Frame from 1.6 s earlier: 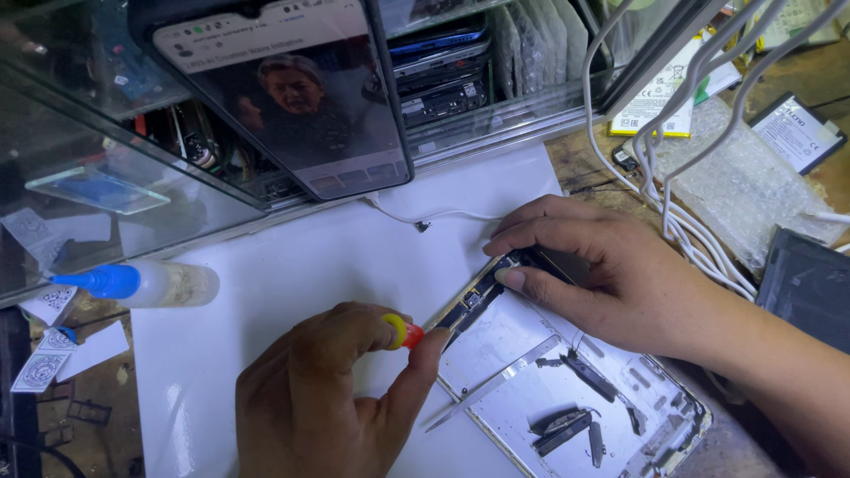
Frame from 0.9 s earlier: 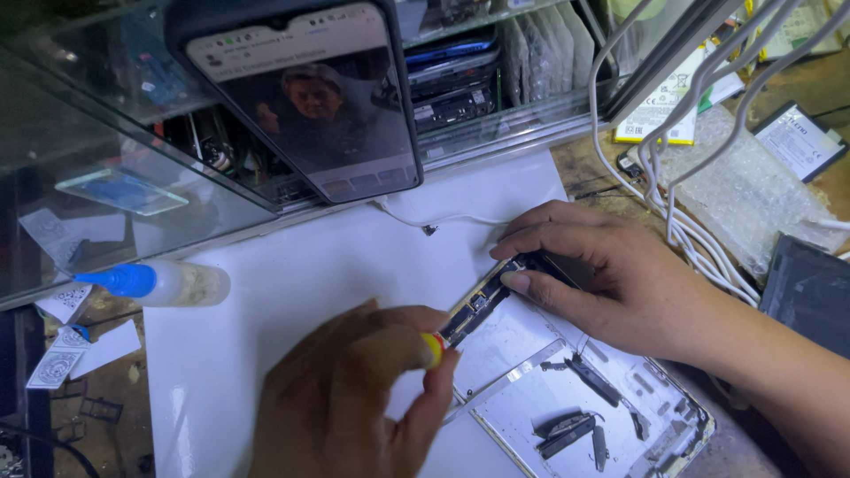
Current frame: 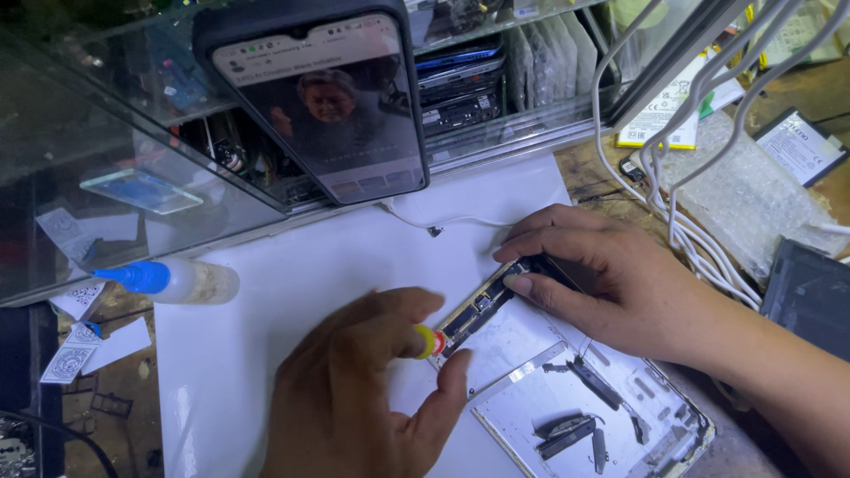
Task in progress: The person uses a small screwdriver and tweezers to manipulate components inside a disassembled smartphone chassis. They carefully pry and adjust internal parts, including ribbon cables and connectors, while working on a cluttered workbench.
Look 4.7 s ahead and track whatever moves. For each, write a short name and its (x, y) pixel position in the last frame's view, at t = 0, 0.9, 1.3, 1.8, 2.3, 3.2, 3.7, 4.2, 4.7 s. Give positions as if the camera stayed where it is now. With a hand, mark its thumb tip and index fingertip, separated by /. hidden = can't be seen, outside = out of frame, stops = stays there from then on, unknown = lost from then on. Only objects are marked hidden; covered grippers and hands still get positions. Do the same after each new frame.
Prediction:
red and yellow screwdriver: (433, 341) (411, 330) (412, 328) (410, 326) (406, 347) (389, 376) (400, 367) (410, 378) (415, 375)
metal tweezers: (505, 382) (505, 382) (505, 382) (505, 382) (505, 382) (453, 342) (449, 317) (455, 326) (460, 326)
opened silver smartphone chassis: (571, 382) (569, 382) (569, 380) (568, 378) (567, 388) (571, 410) (564, 408) (553, 409) (550, 411)
left hand: (457, 351)/(409, 331) (445, 334)/(366, 313) (446, 331)/(369, 313) (445, 334)/(366, 313) (430, 359)/(421, 312) (418, 368)/(410, 354) (397, 380)/(423, 321) (408, 390)/(433, 324) (412, 378)/(437, 326)
right hand: (520, 290)/(505, 262) (520, 298)/(503, 276) (517, 300)/(497, 279) (517, 300)/(496, 276) (519, 298)/(516, 276) (523, 339)/(494, 314) (513, 327)/(501, 309) stops

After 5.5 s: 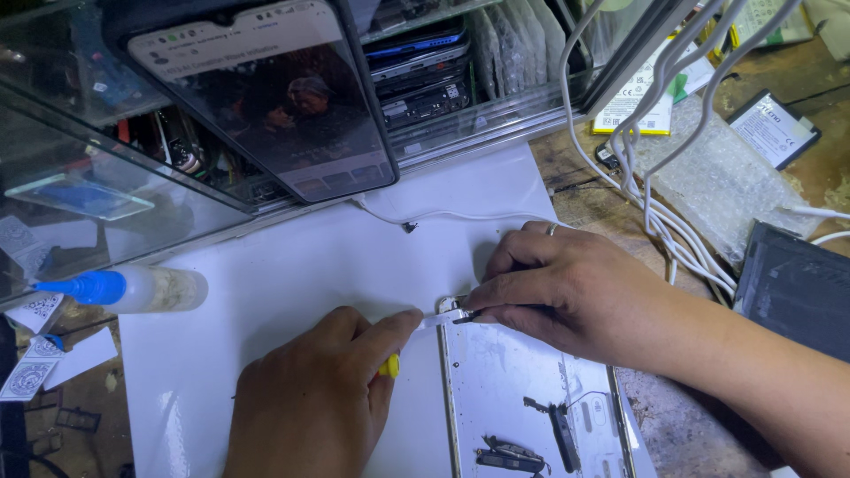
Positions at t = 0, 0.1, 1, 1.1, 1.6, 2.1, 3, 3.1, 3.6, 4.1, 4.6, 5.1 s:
red and yellow screwdriver: (389, 366) (391, 361) (392, 351) (396, 350) (394, 359) (394, 357) (404, 353) (397, 353) (386, 351) (355, 349) (350, 362) (424, 316)
metal tweezers: (433, 320) (431, 320) (425, 322) (426, 322) (427, 325) (424, 324) (434, 318) (428, 320) (419, 323) (384, 307) (367, 302) (367, 302)
opened silver smartphone chassis: (531, 412) (532, 412) (531, 418) (531, 418) (529, 417) (528, 419) (524, 419) (525, 419) (519, 426) (512, 415) (465, 401) (482, 394)
left hand: (384, 375)/(408, 322) (391, 370)/(406, 317) (389, 357)/(400, 328) (393, 358)/(404, 329) (394, 367)/(399, 333) (392, 363)/(396, 330) (405, 365)/(411, 328) (400, 362)/(406, 326) (400, 354)/(393, 333) (374, 348)/(348, 336) (384, 333)/(377, 316) (425, 341)/(409, 329)
right hand: (495, 326)/(472, 307) (496, 327)/(471, 311) (493, 329)/(472, 306) (493, 329)/(472, 307) (493, 328)/(472, 305) (492, 329)/(471, 307) (492, 328)/(473, 305) (494, 329)/(476, 306) (525, 356)/(495, 329) (502, 321)/(490, 279) (514, 301)/(483, 261) (513, 296)/(488, 267)

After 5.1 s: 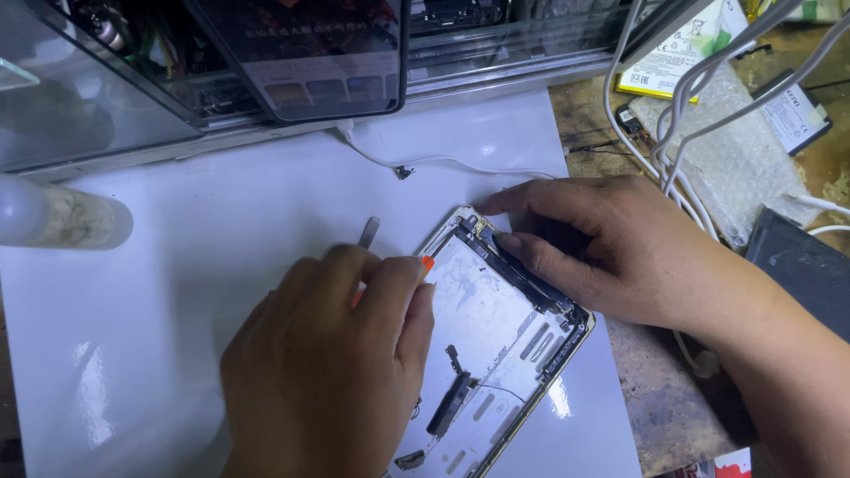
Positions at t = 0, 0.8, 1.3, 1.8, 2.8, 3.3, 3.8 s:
red and yellow screwdriver: (424, 266) (442, 283) stops
left hand: (421, 294)/(406, 280) (437, 301)/(418, 315) (435, 299)/(421, 305) (434, 306)/(421, 303) (443, 305)/(422, 289) (445, 294)/(426, 294) (454, 297)/(431, 296)
right hand: (523, 253)/(496, 218) (518, 245)/(492, 213) (518, 245)/(491, 211) (516, 246)/(487, 213) (516, 250)/(485, 213) (522, 256)/(474, 216) (516, 259)/(474, 219)

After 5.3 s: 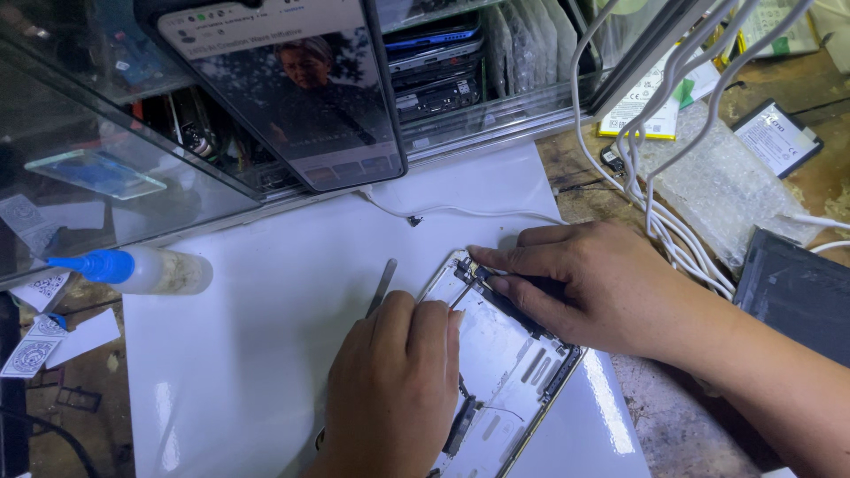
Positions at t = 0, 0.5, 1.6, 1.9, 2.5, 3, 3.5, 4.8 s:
left hand: (459, 319)/(437, 332) (458, 315)/(440, 331) (458, 319)/(439, 321) (462, 326)/(443, 315) (452, 325)/(432, 333) (454, 323)/(436, 324) stops

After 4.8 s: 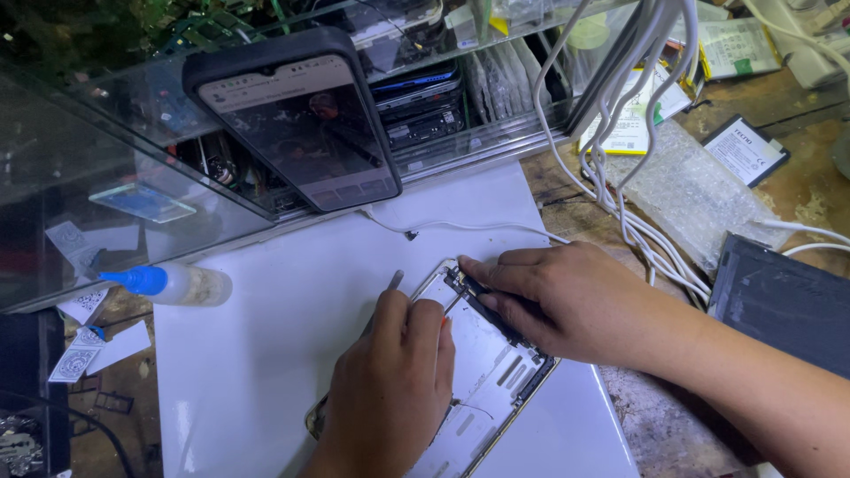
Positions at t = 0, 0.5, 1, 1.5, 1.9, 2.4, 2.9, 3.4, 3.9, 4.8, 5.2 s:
red and yellow screwdriver: (445, 317) (445, 310) (445, 315) (448, 306) (444, 312) (432, 318) (440, 316) (421, 330) (482, 388) stops
opened silver smartphone chassis: (465, 381) (459, 381) (463, 383) (459, 380) (459, 381) (457, 382) (457, 382) (459, 383) (425, 347) stops
left hand: (450, 330)/(433, 329) (447, 325)/(427, 335) (448, 334)/(430, 328) (442, 328)/(433, 315) (444, 333)/(432, 309) (432, 329)/(420, 318) (438, 330)/(423, 327) (432, 336)/(420, 324) (478, 398)/(471, 386) (474, 401)/(463, 391) (471, 402)/(473, 376)
right hand: (495, 310)/(463, 270) (496, 313)/(463, 272) (493, 314)/(462, 273) (494, 313)/(460, 272) (492, 313)/(458, 272) (493, 314)/(456, 269) (492, 316)/(448, 264) (502, 311)/(448, 284) (508, 299)/(466, 278) (490, 307)/(469, 280) (492, 310)/(463, 279)

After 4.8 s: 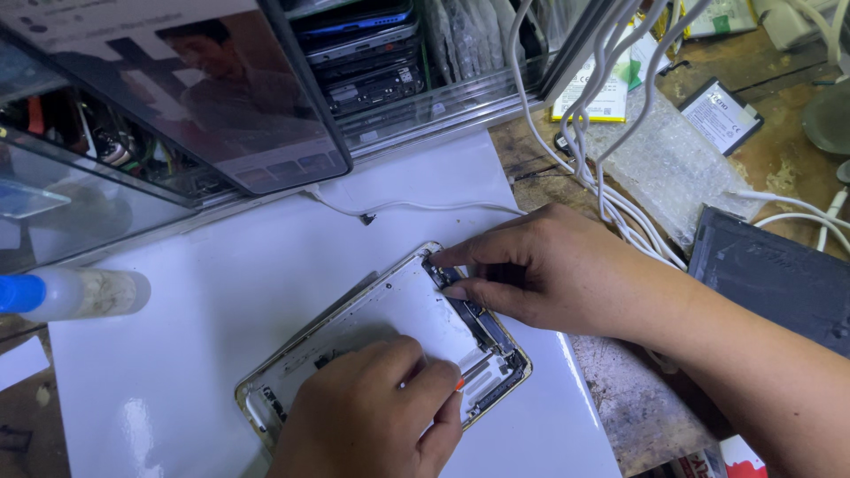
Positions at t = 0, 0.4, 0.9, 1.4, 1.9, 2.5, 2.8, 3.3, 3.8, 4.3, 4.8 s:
red and yellow screwdriver: (460, 385) (459, 380) (358, 418) (306, 425) (253, 433) (309, 443) (323, 447) (343, 430) (414, 400) (370, 393) (363, 403)
opened silver smartphone chassis: (390, 343) (393, 344) (428, 335) (462, 328) (486, 295) (491, 292) (490, 292) (484, 293) (457, 283) (431, 289) (434, 287)
left hand: (450, 400)/(437, 391) (447, 401)/(448, 372) (355, 402)/(335, 384) (325, 389)/(317, 377) (282, 386)/(272, 379) (317, 386)/(296, 379) (332, 396)/(310, 386) (350, 427)/(320, 394) (429, 377)/(416, 351) (373, 401)/(361, 368) (348, 401)/(352, 384)
right hand: (465, 296)/(440, 265) (467, 300)/(433, 265) (469, 297)/(457, 269) (495, 287)/(471, 275) (500, 269)/(480, 251) (503, 270)/(489, 257) (503, 271)/(490, 261) (502, 280)/(490, 272) (494, 276)/(486, 262) (471, 280)/(465, 261) (471, 276)/(465, 259)

